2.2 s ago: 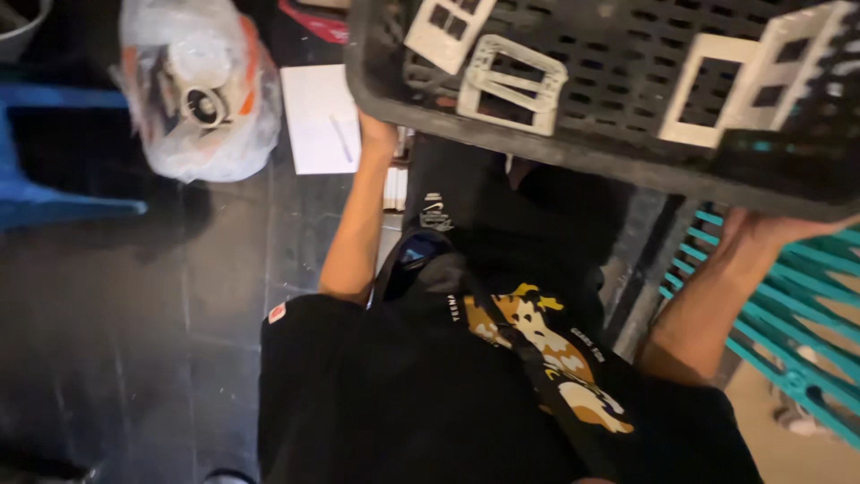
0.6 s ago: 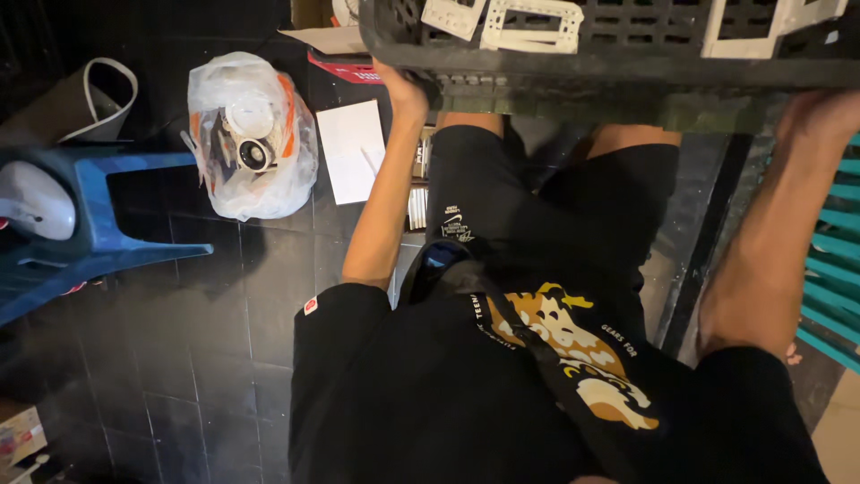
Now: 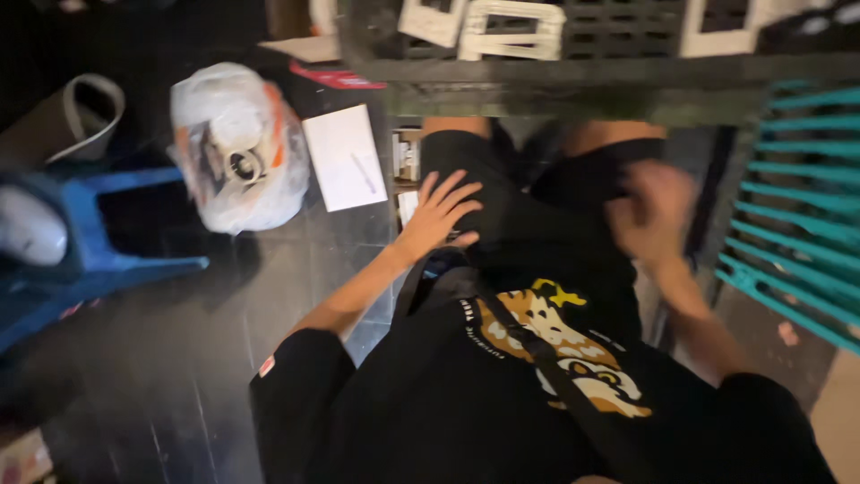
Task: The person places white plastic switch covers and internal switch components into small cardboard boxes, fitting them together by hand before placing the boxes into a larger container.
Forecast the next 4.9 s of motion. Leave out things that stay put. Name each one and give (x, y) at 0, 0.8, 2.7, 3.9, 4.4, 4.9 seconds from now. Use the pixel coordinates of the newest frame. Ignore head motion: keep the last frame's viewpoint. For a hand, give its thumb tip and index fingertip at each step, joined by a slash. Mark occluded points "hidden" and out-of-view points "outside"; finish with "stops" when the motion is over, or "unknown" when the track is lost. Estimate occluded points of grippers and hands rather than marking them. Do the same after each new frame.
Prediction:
white four-switch plate: (433, 19) hidden hidden (568, 224) (564, 222) (555, 216)
left hand: (471, 232)/(471, 198) (494, 202)/(487, 179) unknown
right hand: (640, 194)/(659, 177) (580, 187)/(576, 171) (590, 184)/(592, 167) (597, 281)/(634, 233) (591, 273)/(625, 232) (578, 270)/(618, 235)

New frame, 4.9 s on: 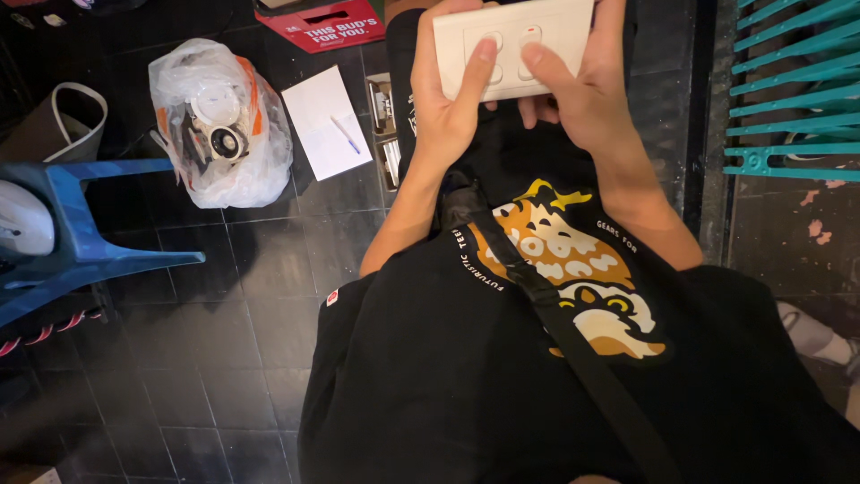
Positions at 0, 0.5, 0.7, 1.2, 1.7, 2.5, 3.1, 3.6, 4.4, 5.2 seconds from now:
white four-switch plate: (512, 50) (511, 50) (513, 48) (515, 53) (515, 56) (515, 58) (515, 57) (515, 59) (515, 57) (522, 13)
left hand: (489, 50)/(476, 11) (490, 48)/(478, 18) (490, 48)/(478, 17) (496, 72)/(472, 17) (498, 77)/(474, 18) (496, 76)/(476, 22) (500, 73)/(478, 20) (494, 61)/(482, 25) (493, 48)/(481, 19) (523, 66)/outside
right hand: (529, 41)/outside (522, 63)/outside (523, 65)/(555, 1) (525, 69)/(558, 3) (526, 75)/outside (524, 67)/(555, 1) (528, 49)/outside (531, 39)/(555, 2) (530, 39)/(558, 19) (528, 30)/outside

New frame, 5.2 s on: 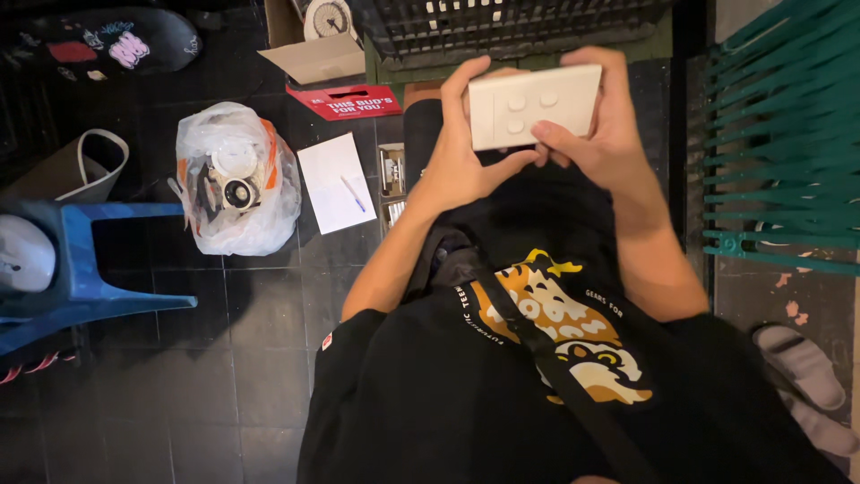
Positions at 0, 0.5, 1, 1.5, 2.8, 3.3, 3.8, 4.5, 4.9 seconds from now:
white four-switch plate: (533, 108) outside outside outside outside outside outside outside outside
left hand: (533, 147)/(483, 60) outside outside outside outside outside outside outside outside
right hand: (538, 120)/(569, 68) outside outside outside outside outside outside outside outside

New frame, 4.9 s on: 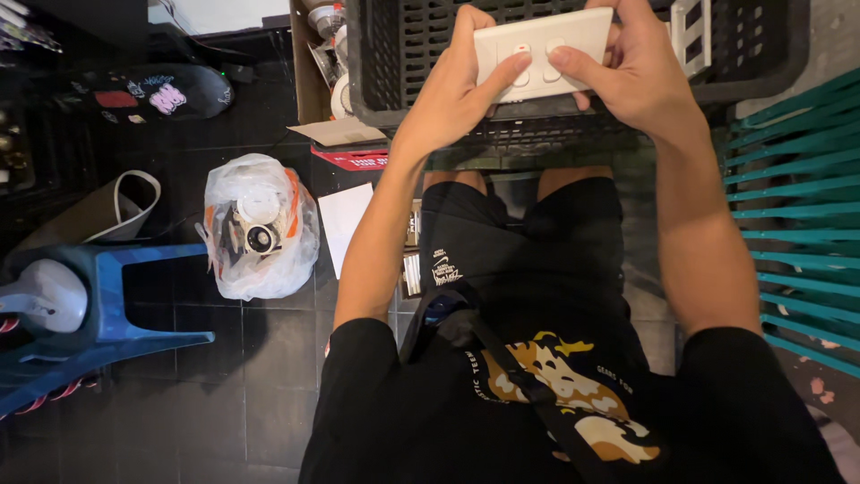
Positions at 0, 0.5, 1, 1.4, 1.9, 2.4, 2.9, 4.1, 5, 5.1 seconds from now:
white four-switch plate: (540, 56) (538, 55) (540, 48) (540, 50) (539, 49) (541, 46) (537, 45) (539, 40) stops
left hand: (523, 59)/(494, 47) (522, 62)/(492, 42) (526, 66)/(491, 32) (526, 67)/(491, 38) (526, 67)/(491, 38) (527, 64)/(491, 35) (526, 58)/(492, 7) (523, 58)/(490, 25) stops
right hand: (557, 55)/(578, 26) (556, 55)/(581, 30) (558, 48)/(588, 19) (556, 51)/(585, 25) (558, 50)/(587, 22) (559, 49)/(585, 21) (566, 43)/(588, 1) (561, 37)/(578, 6) stops

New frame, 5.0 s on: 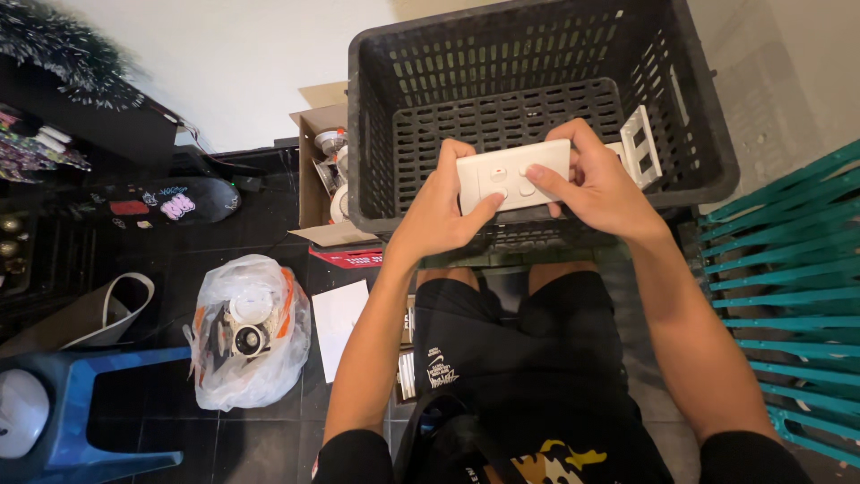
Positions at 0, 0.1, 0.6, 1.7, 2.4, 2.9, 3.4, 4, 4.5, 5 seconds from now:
white four-switch plate: (513, 176) (514, 176) (514, 176) (528, 181) (529, 263) (539, 319) (546, 357) (543, 349) stops
left hand: (495, 193)/(473, 169) (495, 193)/(473, 170) (496, 193)/(474, 168) (517, 191)/(486, 184) (503, 267)/(496, 273) (492, 332)/(504, 339) (503, 360)/(511, 357) (506, 364)/(511, 357) (513, 357)/(515, 357) (510, 353)/(514, 352)
right hand: (532, 173)/(542, 151) (532, 172)/(542, 149) (533, 171)/(541, 149) (532, 181)/(559, 163) (552, 286)/(564, 271) (585, 337)/(592, 331) (587, 364)/(575, 344) (568, 329)/(566, 322) (570, 336)/(573, 329) (575, 340)/(573, 330)

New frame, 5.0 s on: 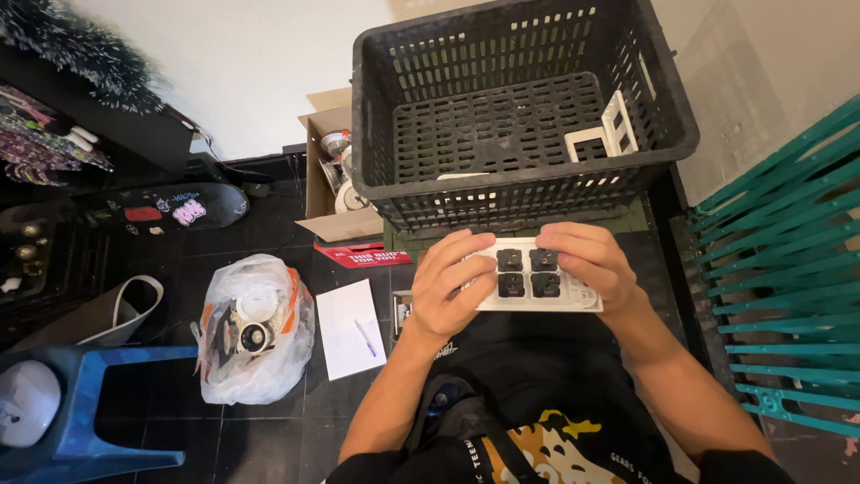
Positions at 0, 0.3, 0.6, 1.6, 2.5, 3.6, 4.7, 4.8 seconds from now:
white four-switch plate: (529, 274) (526, 273) (525, 267) (521, 253) (520, 262) (514, 266) (408, 281) (359, 267)
left hand: (497, 276)/(501, 278) (495, 273)/(498, 274) (498, 276)/(499, 271) (503, 270)/(477, 240) (502, 262)/(499, 249) (520, 277)/(498, 254) (401, 290)/(396, 282) (352, 277)/(346, 271)
right hand: (556, 269)/(553, 258) (551, 269)/(547, 253) (550, 265)/(547, 252) (545, 246)/(545, 245) (522, 242)/(537, 243) (514, 270)/(530, 252) (481, 290)/(473, 273) (490, 295)/(485, 280)

